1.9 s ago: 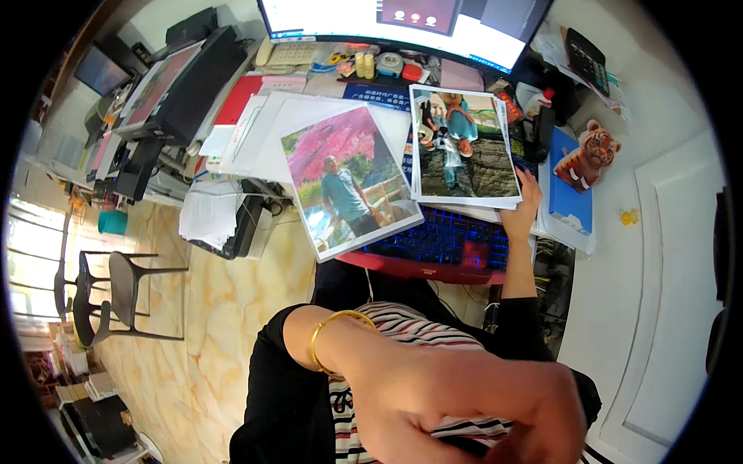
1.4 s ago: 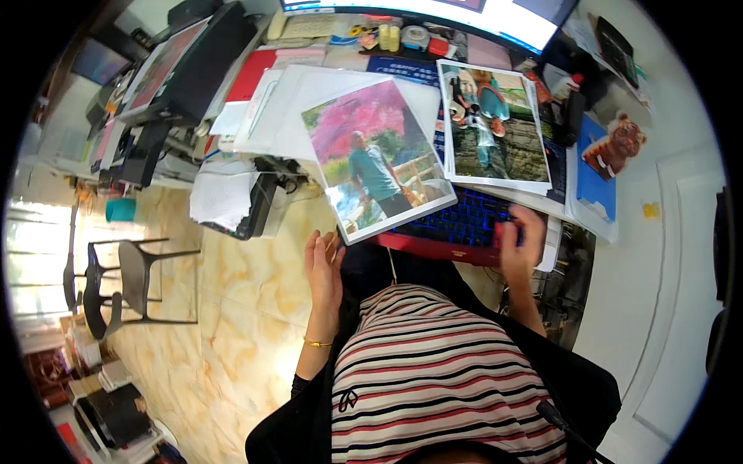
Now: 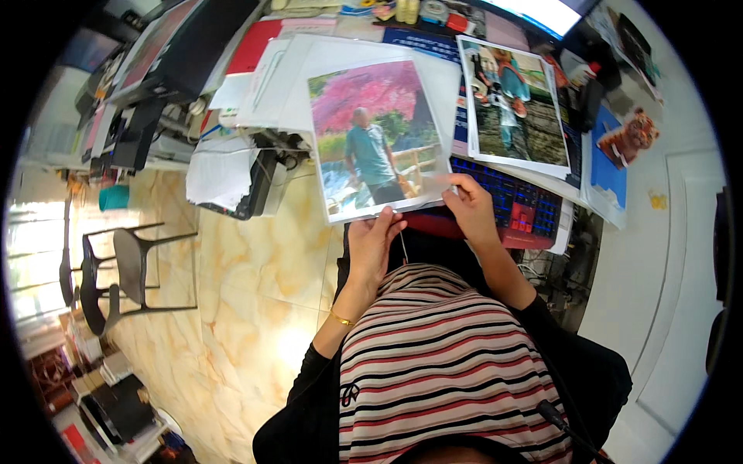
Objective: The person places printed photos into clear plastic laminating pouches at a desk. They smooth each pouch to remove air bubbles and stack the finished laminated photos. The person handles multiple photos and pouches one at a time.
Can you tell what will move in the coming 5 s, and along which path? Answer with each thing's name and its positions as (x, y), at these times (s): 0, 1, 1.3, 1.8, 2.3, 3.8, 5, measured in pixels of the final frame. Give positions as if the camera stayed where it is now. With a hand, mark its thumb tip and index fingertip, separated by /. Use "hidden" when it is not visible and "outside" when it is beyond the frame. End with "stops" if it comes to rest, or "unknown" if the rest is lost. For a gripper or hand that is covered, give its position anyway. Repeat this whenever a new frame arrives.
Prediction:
pink blossom photo in clear laminating pouch: (377, 139) (378, 139) (375, 145) (376, 155) (378, 166) (342, 103) (344, 105)
left hand: (387, 207)/(388, 204) (382, 210)/(382, 205) (382, 214)/(380, 209) (387, 224)/(382, 219) (390, 232)/(384, 226) (380, 155)/(382, 152) (380, 155)/(394, 154)
right hand: (447, 193)/(439, 179) (445, 185)/(441, 177) (451, 176)/(433, 180) (452, 186)/(438, 188) (455, 193)/(440, 197) (399, 108)/(405, 106) (394, 112)/(402, 108)

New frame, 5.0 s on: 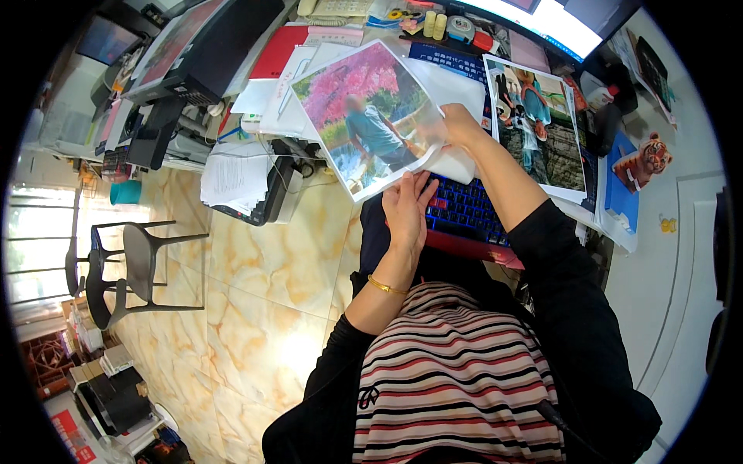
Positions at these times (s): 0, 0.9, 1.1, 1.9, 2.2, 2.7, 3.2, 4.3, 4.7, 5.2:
pink blossom photo in clear laminating pouch: (371, 119) (370, 110) (369, 106) (359, 106) (362, 107) (361, 107) (361, 107) (366, 109) stops
left hand: (405, 172)/(419, 171) (436, 171)/(425, 164) (427, 154)/(409, 127) (408, 136)/(405, 127) (413, 137)/(409, 127) (406, 143)/(400, 127) (404, 139)/(399, 126) (414, 136)/(406, 125) (416, 141)/(408, 124) (418, 146)/(408, 125)
right hand: (419, 129)/(427, 125) (418, 117)/(419, 111) (423, 121)/(421, 115) (404, 132)/(408, 126) (406, 132)/(413, 130) (405, 133)/(405, 131) (402, 135)/(405, 136) (412, 135)/(413, 129) (414, 130)/(416, 129) (415, 125)/(414, 127)

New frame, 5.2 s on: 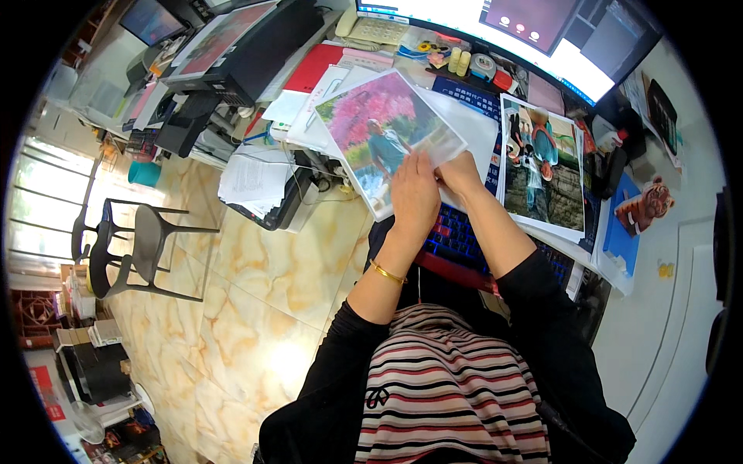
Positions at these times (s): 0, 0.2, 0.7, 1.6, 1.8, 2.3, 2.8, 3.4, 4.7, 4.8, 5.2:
pink blossom photo in clear laminating pouch: (388, 138) (385, 138) (388, 138) (403, 141) (413, 154) (407, 156) (417, 175) (555, 98) (408, 164) stops
left hand: (430, 175)/(423, 154) (427, 178)/(421, 155) (379, 213)/(380, 204) (444, 249)/(450, 232) (368, 199)/(367, 189) (327, 154)/(327, 154) (338, 169)/(337, 169) (414, 12)/(416, 22) (318, 167)/(323, 172) stops
right hand: (430, 155)/(429, 156) (427, 157)/(427, 155) (421, 165)/(427, 154) (452, 149)/(450, 135) (467, 152)/(463, 136) (460, 135)/(453, 124) (465, 132)/(460, 125) (649, 104)/(640, 95) (446, 122)/(448, 118) (445, 122)/(447, 117) (449, 117)/(452, 115)

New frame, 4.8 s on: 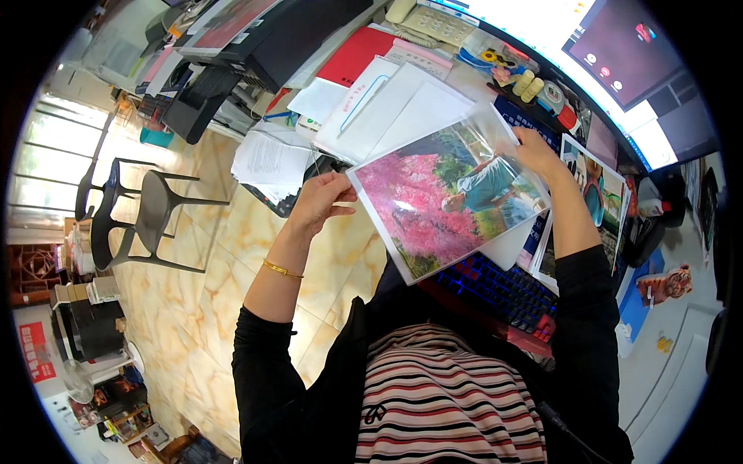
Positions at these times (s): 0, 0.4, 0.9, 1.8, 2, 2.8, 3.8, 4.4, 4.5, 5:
pink blossom photo in clear laminating pouch: (450, 191) (450, 193) (450, 195) (444, 199) (443, 197) (453, 180) (442, 165) (440, 165) (440, 161) (432, 179)
left hand: (349, 180)/(352, 186) (349, 181)/(350, 189) (350, 182)/(350, 189) (348, 183)/(358, 192) (377, 213)/(386, 221) (434, 229)/(440, 220) (427, 233)/(431, 236) (426, 234)/(431, 239) (426, 231)/(430, 233) (397, 246)/(397, 230)
right hand: (498, 150)/(500, 143) (501, 143)/(504, 141) (505, 144)/(505, 142) (502, 146)/(503, 141) (502, 143)/(504, 137) (503, 226)/(496, 217) (494, 193)/(508, 206) (495, 194)/(510, 208) (495, 194)/(510, 206) (534, 211)/(526, 207)

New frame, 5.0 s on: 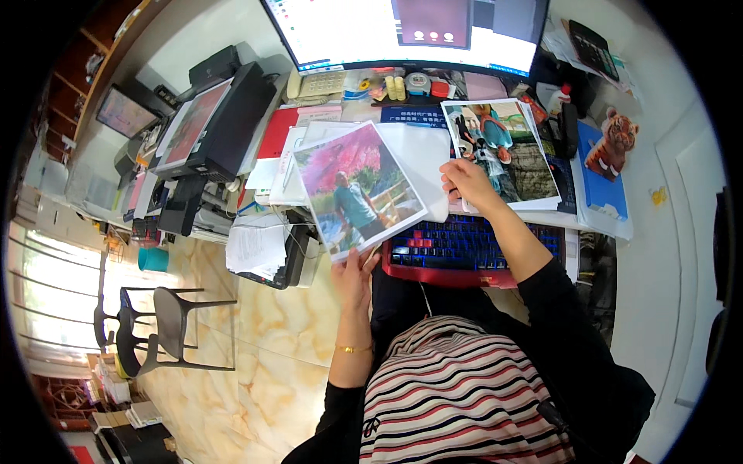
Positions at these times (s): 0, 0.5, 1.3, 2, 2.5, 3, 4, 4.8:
pink blossom photo in clear laminating pouch: (356, 190) (348, 214) (358, 207) (374, 221) (373, 221) (370, 211) (359, 176) (361, 177)
left hand: (354, 250)/(351, 240) (339, 300)/(344, 296) (356, 276)/(358, 273) (381, 278)/(385, 279) (383, 280)/(387, 280) (384, 264)/(388, 264) (374, 225)/(379, 229) (374, 226)/(378, 228)
right hand: (444, 169)/(441, 172) (390, 140)/(383, 148) (421, 239)/(419, 226) (445, 245)/(440, 242) (442, 245)/(437, 245) (435, 232)/(437, 235) (409, 177)/(432, 188) (411, 178)/(430, 186)

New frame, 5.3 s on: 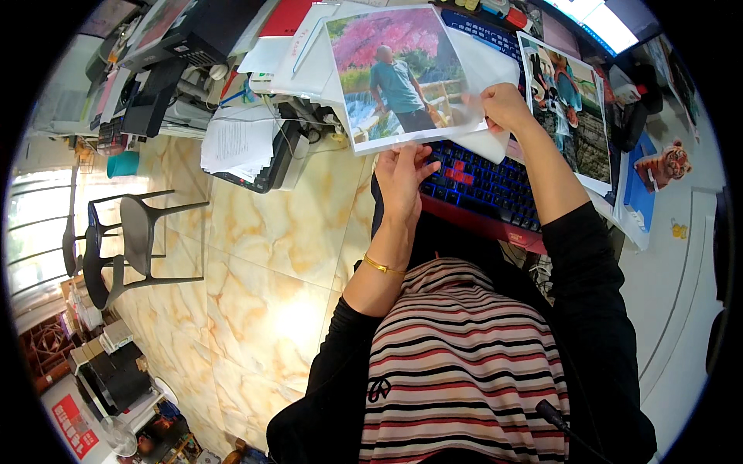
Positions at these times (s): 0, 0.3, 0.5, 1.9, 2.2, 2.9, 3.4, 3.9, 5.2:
pink blossom photo in clear laminating pouch: (401, 78) (400, 79) (401, 78) (401, 80) (402, 76) (416, 99) (425, 98) (423, 101) (509, 139)
left hand: (411, 142)/(414, 144) (412, 142)/(415, 145) (412, 142)/(416, 145) (411, 141)/(416, 146) (413, 140)/(418, 143) (499, 198)/(499, 204) (358, 73)/(352, 65) (355, 69)/(336, 45) outside
right hand: (463, 97)/(482, 114) (462, 96)/(483, 114) (462, 96)/(485, 115) (463, 95)/(484, 115) (470, 96)/(480, 109) (383, 52)/(355, 46) (455, 112)/(429, 99) (493, 173)/(488, 152) (522, 17)/outside

